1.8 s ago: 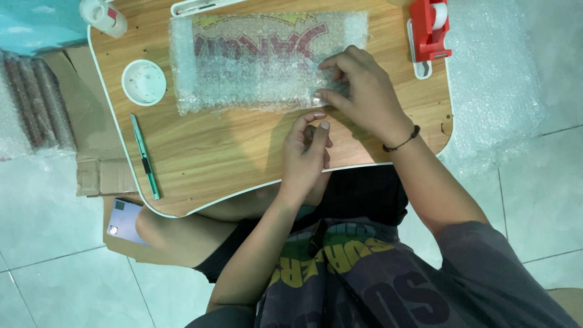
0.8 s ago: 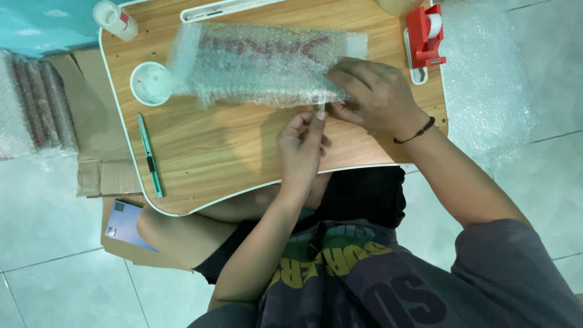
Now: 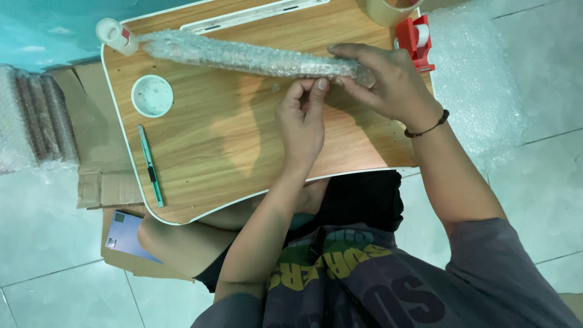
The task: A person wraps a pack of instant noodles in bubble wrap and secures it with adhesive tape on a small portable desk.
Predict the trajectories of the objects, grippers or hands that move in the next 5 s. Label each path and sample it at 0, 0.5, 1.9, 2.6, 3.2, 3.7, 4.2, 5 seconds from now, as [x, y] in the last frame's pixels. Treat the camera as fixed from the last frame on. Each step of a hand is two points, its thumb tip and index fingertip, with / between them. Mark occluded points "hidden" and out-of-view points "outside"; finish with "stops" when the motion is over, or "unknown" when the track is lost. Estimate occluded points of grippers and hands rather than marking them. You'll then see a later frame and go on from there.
bubble-wrapped noodle pack: [260, 60] [262, 49] [272, 82] stops
roll of packing tape with red core: [392, 9] [392, 9] [392, 9] [392, 9] [392, 9] outside [340, 73] [295, 228]
left hand: [323, 85]/[327, 87] [324, 71]/[317, 93] [291, 210]/[293, 204] [299, 227]/[296, 215] [293, 215]/[291, 213] [294, 210]/[297, 210] [296, 216]/[301, 207] [291, 217]/[285, 212]
right hand: [338, 83]/[336, 50] [347, 74]/[337, 43] [343, 160]/[343, 157] [335, 156]/[337, 156] [366, 135]/[360, 126] [375, 6]/outside [348, 95]/[346, 65] [300, 237]/[290, 215]

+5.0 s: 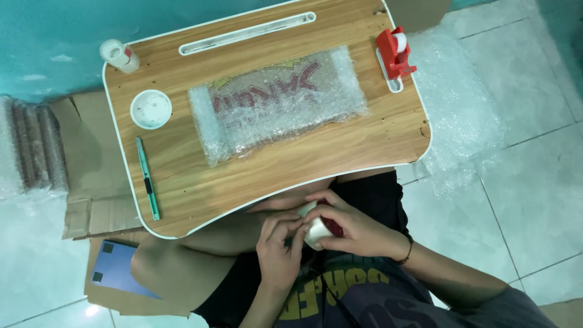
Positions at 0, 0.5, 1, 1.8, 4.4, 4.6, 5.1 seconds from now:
left hand: [307, 227]/[302, 222] [297, 229]/[292, 228] [294, 230]/[288, 230] [293, 229]/[287, 230] [251, 178]/[223, 166] [248, 162]/[234, 161] [244, 164]/[241, 165]
right hand: [319, 246]/[308, 224] [334, 223]/[336, 199] [313, 262]/[334, 240] [308, 254]/[327, 237] unknown

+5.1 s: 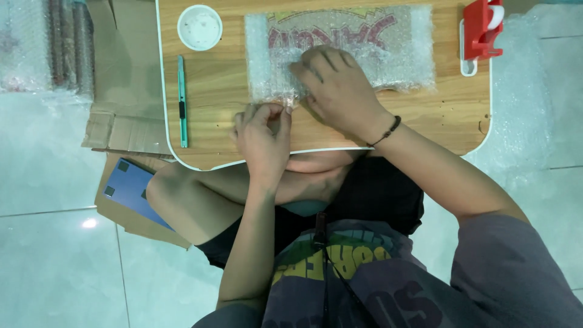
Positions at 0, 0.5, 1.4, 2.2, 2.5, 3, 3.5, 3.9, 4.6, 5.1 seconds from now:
bubble-wrapped noodle pack: [339, 52] [350, 48] [354, 47] [346, 58] [346, 58] [349, 59] [348, 59] [347, 59] [348, 60] [353, 62]
left hand: [287, 113]/[283, 114] [295, 97]/[295, 100] [292, 91]/[291, 96] [283, 115]/[293, 124] [290, 113]/[299, 125] [291, 118]/[300, 125] [292, 118]/[298, 128] [287, 118]/[293, 129] [291, 113]/[293, 128] [294, 109]/[293, 113]
right hand: [307, 93]/[295, 64] [318, 77]/[306, 57] [319, 70]/[305, 48] [317, 118]/[312, 114] [305, 116]/[300, 120] [307, 117]/[305, 124] [306, 118]/[309, 124] [303, 124]/[307, 128] [311, 99]/[312, 80] [318, 90]/[314, 70]

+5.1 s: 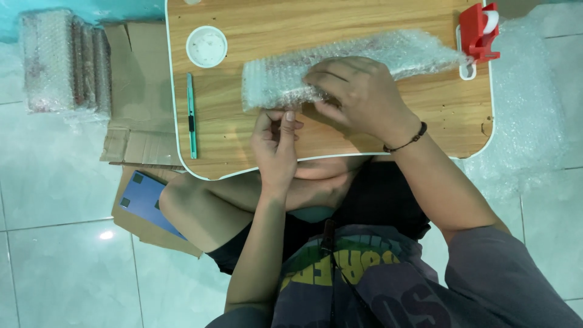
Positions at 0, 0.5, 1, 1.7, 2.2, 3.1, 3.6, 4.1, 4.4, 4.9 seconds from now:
bubble-wrapped noodle pack: [348, 68] [348, 68] [342, 79] [338, 88] [338, 86] [338, 88] [335, 86] stops
left hand: [291, 116]/[292, 119] [279, 109]/[291, 115] [283, 120]/[290, 134] [286, 137]/[295, 153] [284, 135]/[292, 149] [290, 140]/[296, 152] [296, 141]/[295, 148] [290, 140]/[287, 150] stops
right hand: [315, 97]/[309, 78] [301, 101]/[305, 95] [298, 123]/[302, 117] [296, 157]/[295, 140] [295, 140]/[302, 140] [297, 131]/[304, 132] [294, 131]/[295, 127] [291, 129]/[301, 132] [294, 126]/[296, 130] [300, 124]/[299, 111]

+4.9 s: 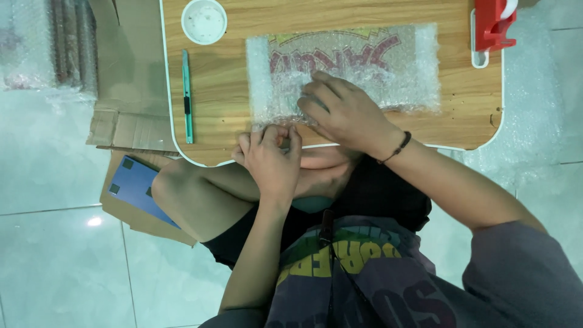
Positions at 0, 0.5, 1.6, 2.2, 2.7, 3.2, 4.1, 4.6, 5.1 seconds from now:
bubble-wrapped noodle pack: [343, 73] [364, 72] [354, 91] [337, 98] [336, 63] [326, 73] stops
red tape dispenser: [495, 24] [495, 24] [495, 24] [495, 24] [495, 24] [495, 24] [383, 135] [376, 128] [378, 129]
left hand: [291, 129]/[287, 139] [294, 100]/[290, 109] [284, 125]/[292, 102] [333, 138]/[309, 111] [331, 105]/[324, 79] [355, 138]/[345, 109] [381, 148]/[378, 119] [366, 138]/[369, 115] [365, 144]/[367, 115]
right hand: [305, 115]/[304, 101] [323, 87]/[310, 69] [347, 134]/[341, 94] [350, 149]/[374, 94] [354, 103]/[359, 96] [478, 58]/[539, 32] [394, 148]/[396, 128] [392, 127]/[400, 131] [417, 128]/[416, 135]

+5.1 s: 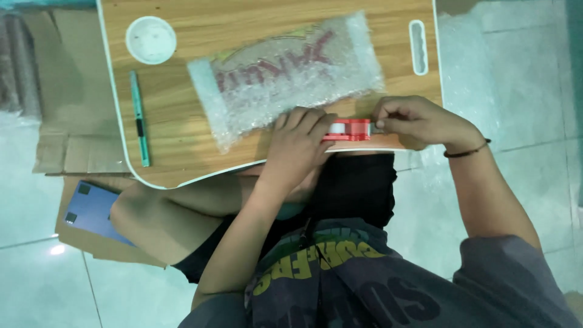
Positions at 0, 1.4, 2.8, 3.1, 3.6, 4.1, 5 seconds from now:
bubble-wrapped noodle pack: [287, 79] [287, 79] [290, 59] [292, 59] [293, 61] [292, 62] [301, 44]
red tape dispenser: [344, 129] [344, 129] [422, 67] stops
left hand: [333, 145]/[332, 116] [336, 140]/[340, 106] [280, 110]/[259, 50] [274, 111]/[272, 77] [275, 103]/[289, 82] [290, 117]/[296, 77] [288, 70]/[288, 56]
right hand: [381, 125]/[381, 132] [375, 137]/[385, 118] [319, 122]/[312, 118] [309, 113]/[302, 110] [309, 106]/[300, 105] [312, 109]/[306, 108] [329, 74]/[325, 81]

